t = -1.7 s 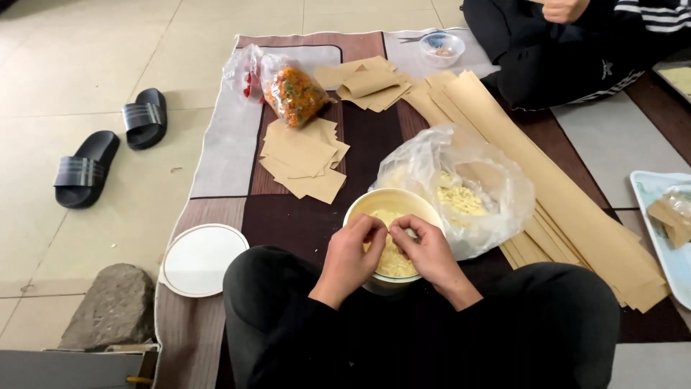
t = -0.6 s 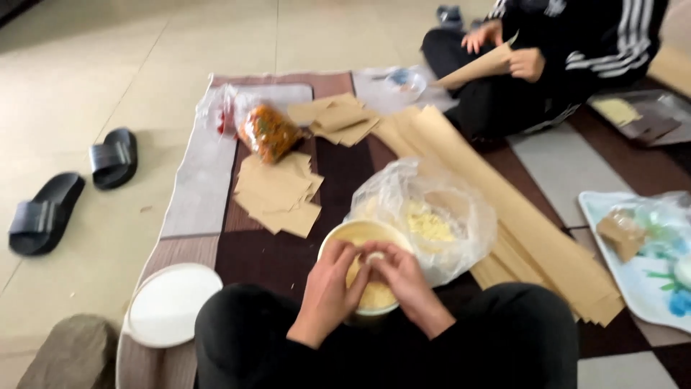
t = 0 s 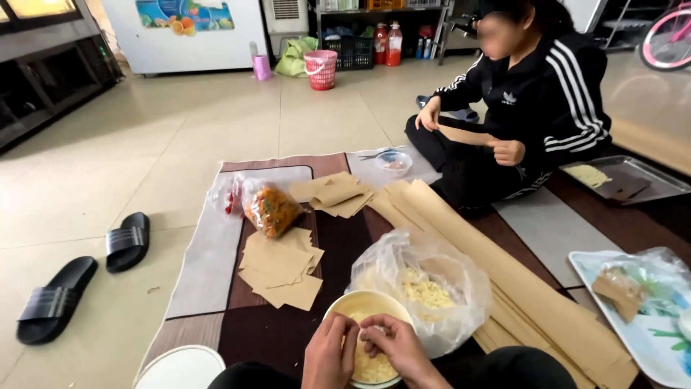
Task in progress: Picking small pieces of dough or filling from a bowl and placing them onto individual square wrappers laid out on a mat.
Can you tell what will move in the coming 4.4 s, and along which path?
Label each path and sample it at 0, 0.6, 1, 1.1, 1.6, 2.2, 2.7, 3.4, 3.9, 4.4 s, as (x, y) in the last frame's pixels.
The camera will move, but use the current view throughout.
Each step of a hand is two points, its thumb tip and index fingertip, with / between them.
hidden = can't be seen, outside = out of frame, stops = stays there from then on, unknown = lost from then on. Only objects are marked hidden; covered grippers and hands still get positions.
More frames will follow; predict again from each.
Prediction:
small clump of pale cheese shreds: (375, 330) (372, 321) (383, 325) (382, 328) (377, 335) (381, 341) (385, 343) (394, 341) (389, 343) (393, 337)
left hand: (355, 330)/(353, 330) (360, 332)/(359, 327) (353, 335)/(353, 334) (359, 341)/(361, 328) (356, 341)/(355, 340) (360, 343)/(361, 339) (365, 344)/(362, 342) (361, 344)/(364, 348) (365, 348)/(365, 349) (346, 336)/(351, 339)
right hand: (369, 331)/(361, 328) (363, 327)/(358, 317) (373, 329)/(367, 326) (372, 332)/(366, 324) (370, 336)/(367, 331) (366, 343)/(364, 341) (371, 346)/(368, 341) (379, 339)/(378, 340) (372, 346)/(371, 340) (380, 335)/(376, 336)

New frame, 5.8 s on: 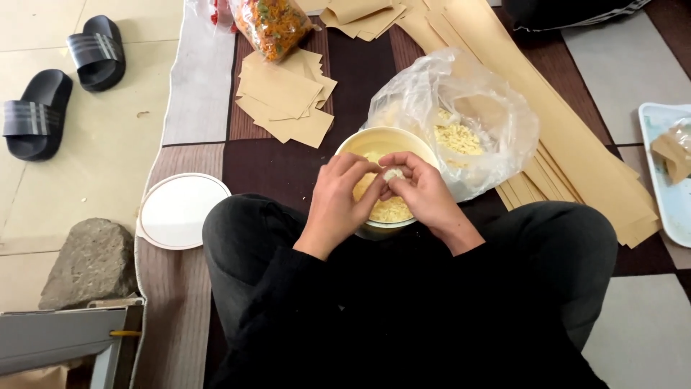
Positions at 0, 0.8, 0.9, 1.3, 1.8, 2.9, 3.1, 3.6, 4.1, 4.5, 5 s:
right hand: (393, 181)/(384, 160) (391, 174)/(384, 161) (391, 174)/(383, 163) (387, 175)/(380, 161) (389, 175)/(382, 163) (388, 178)/(380, 157) (389, 178)/(379, 160) (390, 177)/(379, 160) (392, 179)/(381, 155) (385, 179)/(378, 171) (387, 176)/(382, 181)

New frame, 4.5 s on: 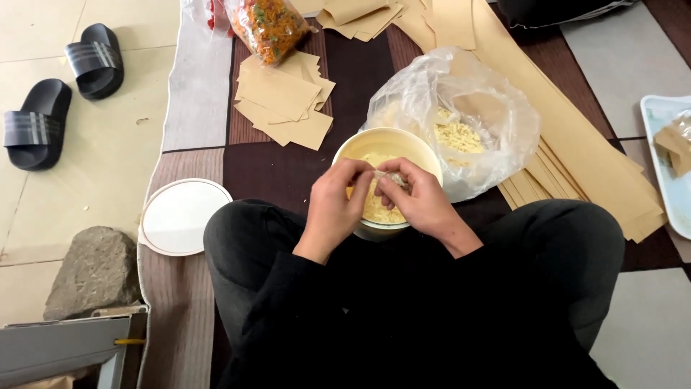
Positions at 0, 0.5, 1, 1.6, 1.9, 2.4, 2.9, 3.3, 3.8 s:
left hand: (372, 175)/(371, 175) (373, 176)/(371, 173) (370, 174)/(369, 176) (372, 178)/(372, 177) (360, 170)/(362, 164) (375, 177)/(374, 166) (383, 185)/(386, 175) (374, 175)/(375, 175) (375, 178)/(374, 176)
right hand: (384, 180)/(377, 172) (386, 177)/(382, 182) (384, 179)/(378, 182) (385, 180)/(381, 179) (384, 179)/(382, 179) (397, 166)/(379, 178) (391, 184)/(382, 163) (387, 180)/(380, 173) (387, 177)/(382, 181)

